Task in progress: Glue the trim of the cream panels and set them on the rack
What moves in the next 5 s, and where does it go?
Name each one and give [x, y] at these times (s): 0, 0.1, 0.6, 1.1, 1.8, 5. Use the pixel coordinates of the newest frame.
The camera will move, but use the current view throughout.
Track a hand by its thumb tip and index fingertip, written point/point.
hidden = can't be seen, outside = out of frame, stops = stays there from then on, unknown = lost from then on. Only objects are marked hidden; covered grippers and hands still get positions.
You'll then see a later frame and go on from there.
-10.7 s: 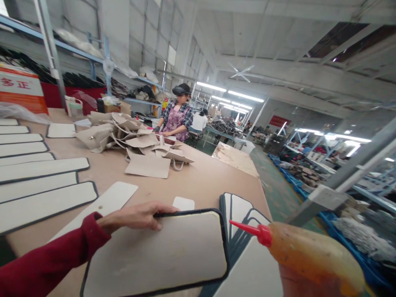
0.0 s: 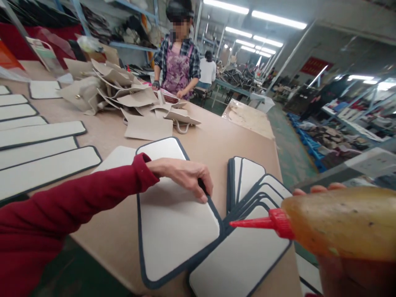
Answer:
glue squeeze bottle with red nozzle: [337, 223] [340, 221] outside outside outside hidden
cream panel with dark trim: [173, 214] [175, 220] outside outside outside [171, 208]
left hand: [206, 204]/[208, 208] [209, 212]/[210, 217] outside outside outside [200, 174]/[196, 176]
right hand: [395, 239]/[361, 194] outside/[361, 193] unknown

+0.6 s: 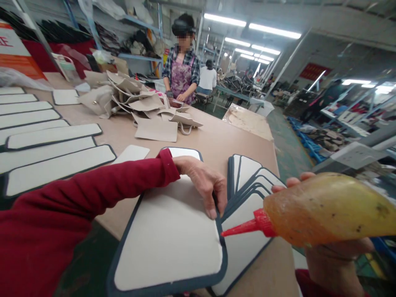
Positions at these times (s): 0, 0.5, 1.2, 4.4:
glue squeeze bottle with red nozzle: [325, 211] [331, 216] [329, 222] hidden
cream panel with dark trim: [173, 224] [180, 228] [185, 226] [180, 186]
left hand: [216, 229]/[218, 227] [224, 235]/[229, 237] [225, 226]/[230, 228] [203, 160]/[200, 163]
right hand: [363, 226]/[308, 176] [379, 245]/[309, 179] [362, 246]/[310, 185] unknown

